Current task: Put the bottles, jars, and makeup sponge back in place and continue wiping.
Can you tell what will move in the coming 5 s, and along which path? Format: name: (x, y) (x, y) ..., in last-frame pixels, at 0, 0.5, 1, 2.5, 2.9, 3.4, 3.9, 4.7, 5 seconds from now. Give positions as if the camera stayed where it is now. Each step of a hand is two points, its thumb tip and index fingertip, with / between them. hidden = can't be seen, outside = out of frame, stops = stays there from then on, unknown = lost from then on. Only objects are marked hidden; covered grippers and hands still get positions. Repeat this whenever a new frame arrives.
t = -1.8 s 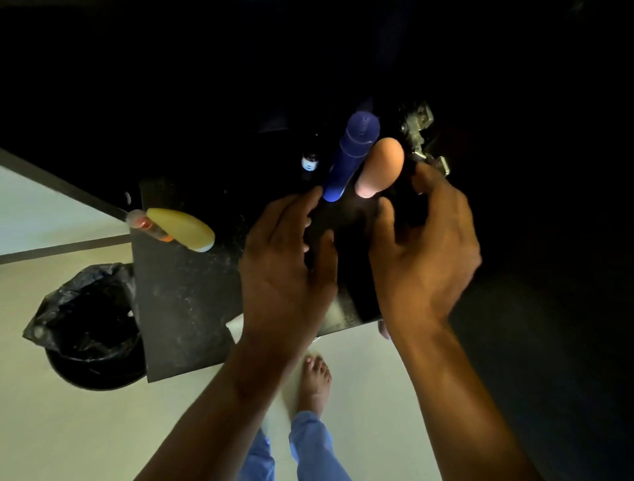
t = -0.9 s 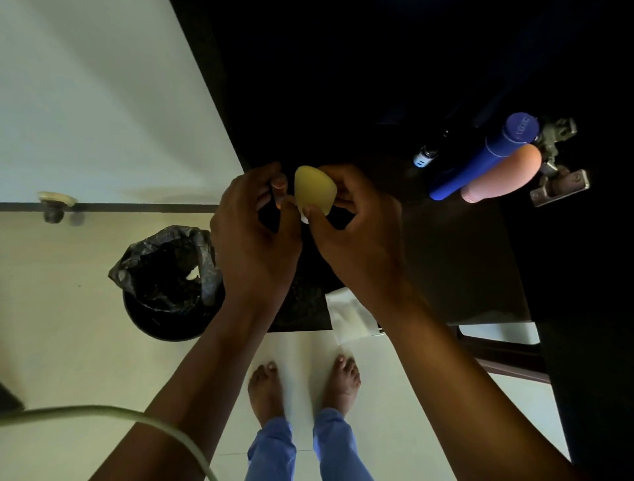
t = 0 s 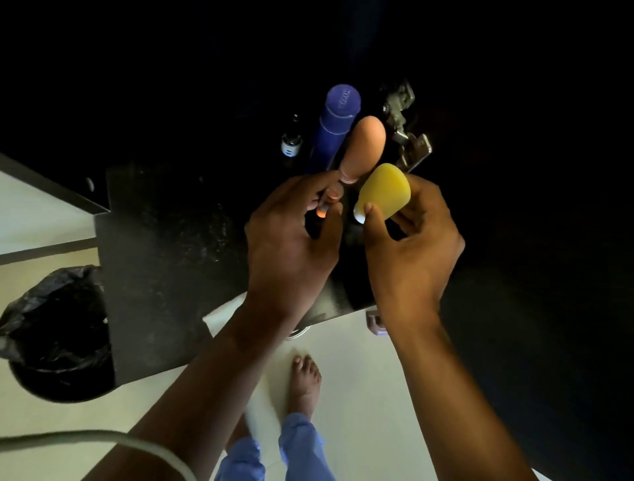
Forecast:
folded white wet wipe: (224, 315) (224, 315) hidden (281, 267) (242, 313) (151, 337) (333, 286) (160, 329) (152, 270)
left hand: (330, 198)/(332, 177) (330, 198)/(333, 182) (302, 226)/(290, 187) (158, 315)/(152, 276) (153, 321)/(153, 274) (123, 330)/(134, 268) (111, 321)/(125, 270) (85, 305)/(98, 254) (59, 294)/(77, 256)
right hand: (369, 200)/(393, 172) (363, 204)/(397, 170) (393, 204)/(432, 164) (272, 299)/(283, 267) (242, 360)/(247, 319) (130, 412)/(131, 382) (327, 324)/(332, 290) (157, 394)/(163, 344) (162, 312)/(163, 296)

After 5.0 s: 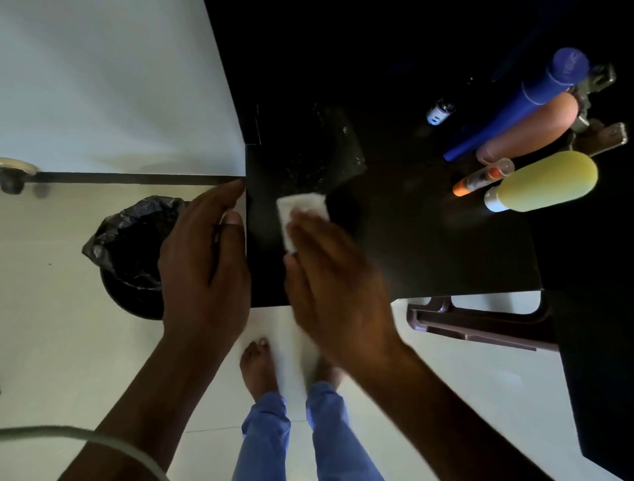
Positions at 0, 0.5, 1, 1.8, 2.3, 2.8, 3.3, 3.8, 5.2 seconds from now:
folded white wet wipe: (302, 215) (293, 87) (366, 181) (377, 146) (278, 252) (471, 251) (277, 198) (247, 214) (248, 257)
left hand: (224, 218)/(239, 187) (239, 233)/(250, 189) (243, 230)/(261, 188) (234, 230)/(247, 192) (231, 219)/(247, 185) (239, 253)/(260, 203) (212, 227)/(263, 227) (179, 217)/(226, 213) (168, 230)/(235, 232)
right hand: (298, 257)/(297, 243) (302, 117)/(288, 114) (362, 222)/(355, 186) (369, 189)/(366, 151) (299, 318)/(280, 273) (473, 302)/(484, 263) (277, 264)/(276, 220) (253, 288)/(258, 248) (260, 342)/(256, 295)

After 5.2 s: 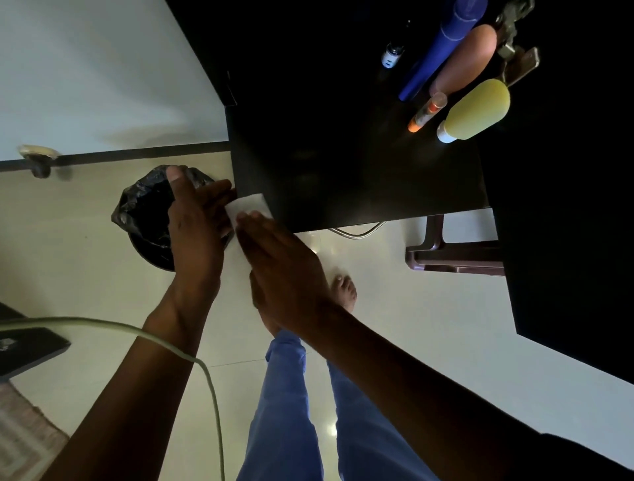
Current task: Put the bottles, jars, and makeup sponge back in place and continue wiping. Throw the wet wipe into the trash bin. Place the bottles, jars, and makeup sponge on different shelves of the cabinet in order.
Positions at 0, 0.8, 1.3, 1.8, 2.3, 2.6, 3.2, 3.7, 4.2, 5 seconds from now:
yellow squeeze bottle with white cap: (475, 110) (475, 110) (475, 110) (475, 110) (475, 110) (475, 110) (475, 110) (475, 110) (475, 110) (459, 107)
small orange lip balm tube: (427, 112) (427, 112) (427, 112) (427, 112) (427, 112) (427, 112) (427, 112) (427, 112) (427, 112) (404, 107)
folded white wet wipe: (248, 211) (370, 190) (274, 50) (251, 183) (255, 262) (188, 239) (189, 212) stops
left hand: (169, 181)/(224, 182) (183, 184)/(226, 179) (187, 209)/(227, 197) (171, 216)/(213, 200) (121, 239)/(174, 223) (39, 273)/(95, 249) (107, 239)/(107, 222) (305, 170)/(301, 135) (428, 122)/(410, 92) (411, 108)/(414, 92)
right hand: (255, 265)/(247, 230) (371, 227)/(363, 196) (280, 78)/(268, 62) (255, 217)/(242, 197) (227, 280)/(219, 275) (156, 249)/(144, 247) (167, 239)/(152, 228) (375, 189)/(376, 158) (453, 147)/(496, 120) (434, 127)/(463, 104)

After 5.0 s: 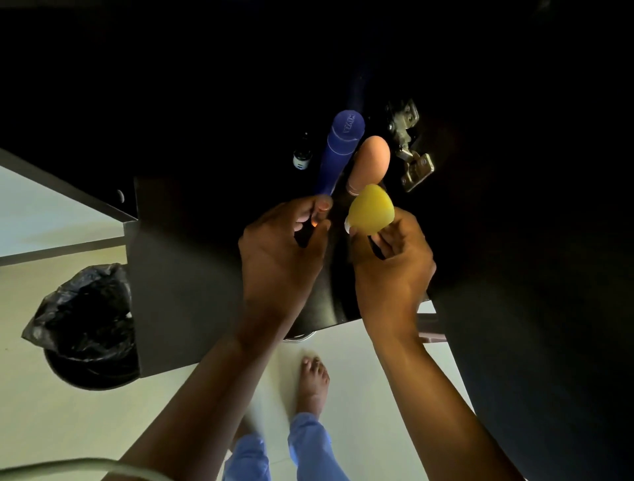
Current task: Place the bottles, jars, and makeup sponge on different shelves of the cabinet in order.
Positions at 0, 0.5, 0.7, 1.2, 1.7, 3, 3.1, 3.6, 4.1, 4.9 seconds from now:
yellow squeeze bottle with white cap: (371, 209) (300, 200) (298, 197) (294, 103) hidden hidden hidden hidden hidden hidden
small orange lip balm tube: (320, 209) (257, 163) stops
pink squeeze bottle: (369, 165) (369, 165) (369, 165) (369, 165) (369, 165) (369, 165) (369, 165) (369, 165) (372, 165) (388, 107)
blue Nivea lotion bottle: (339, 151) (339, 151) (339, 151) (339, 151) (339, 151) (339, 151) (339, 151) (339, 151) (336, 157) (262, 111)
left hand: (323, 214)/(323, 199) (260, 162)/(258, 166) (259, 163)/(258, 161) (184, 125)/(162, 47) unknown
right hand: (351, 229)/(376, 205) (287, 222)/(303, 194) (286, 220)/(300, 189) (272, 189)/(289, 110) unknown

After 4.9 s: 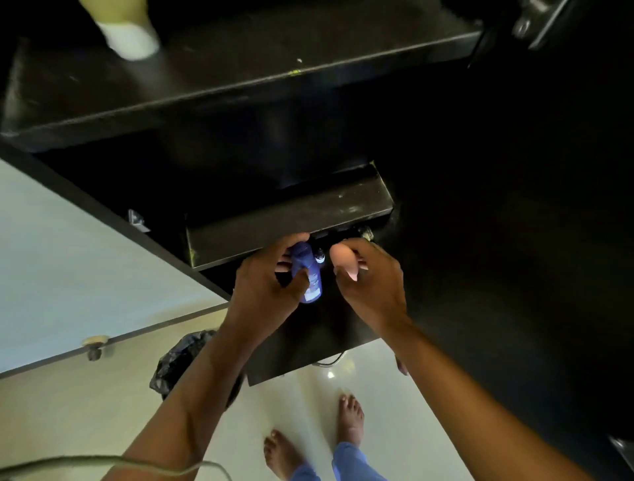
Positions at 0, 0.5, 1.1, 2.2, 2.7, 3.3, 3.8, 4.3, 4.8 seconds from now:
pink squeeze bottle: (344, 260) (318, 186) (322, 187) outside outside outside stops
blue Nivea lotion bottle: (306, 271) (279, 186) (281, 185) (284, 197) stops
blue nail polish bottle with black cap: (320, 259) (320, 259) (320, 259) (320, 259) (320, 259) hidden hidden hidden (343, 271)
dark nail polish bottle with white cap: (320, 256) (320, 256) (320, 256) (320, 256) (320, 256) (320, 256) (320, 256) (359, 234) (379, 251)
left hand: (306, 269)/(303, 236) (276, 184)/(278, 140) (284, 193)/(285, 140) (337, 94)/(316, 18) (334, 109)/(312, 43) (338, 281)/(350, 269) (325, 276)/(326, 263) (327, 257)/(324, 251) (346, 279)/(352, 269)
right hand: (334, 266)/(342, 244) (308, 197)/(316, 171) (310, 196)/(319, 171) outside outside (389, 207)/(385, 202) (343, 254)/(346, 240) (337, 251)/(345, 241) (358, 268)/(356, 258)

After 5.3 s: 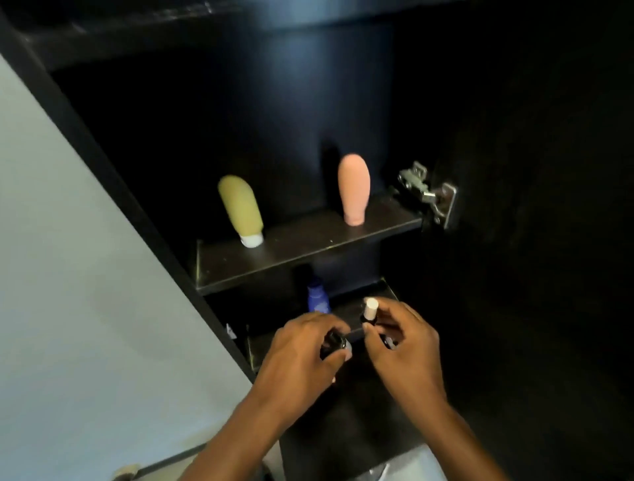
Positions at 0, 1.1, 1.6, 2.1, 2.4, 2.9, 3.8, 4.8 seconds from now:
small orange lip balm tube: (331, 374) (331, 374) (331, 374) (331, 374) (331, 374) (331, 374) (335, 371) (322, 359)
blue nail polish bottle with black cap: (338, 344) outside outside outside outside hidden hidden hidden
dark nail polish bottle with white cap: (369, 313) outside outside outside outside hidden hidden hidden
left hand: (351, 351)/(349, 328) outside (195, 5)/outside outside (209, 17)/outside (336, 416)/(343, 404) (329, 412)/(310, 377) (337, 396)/(317, 357)
right hand: (366, 329)/(366, 305) outside outside outside (359, 51)/(361, 11) (358, 399)/(356, 396) (331, 375)/(328, 374) (343, 348)/(347, 342)

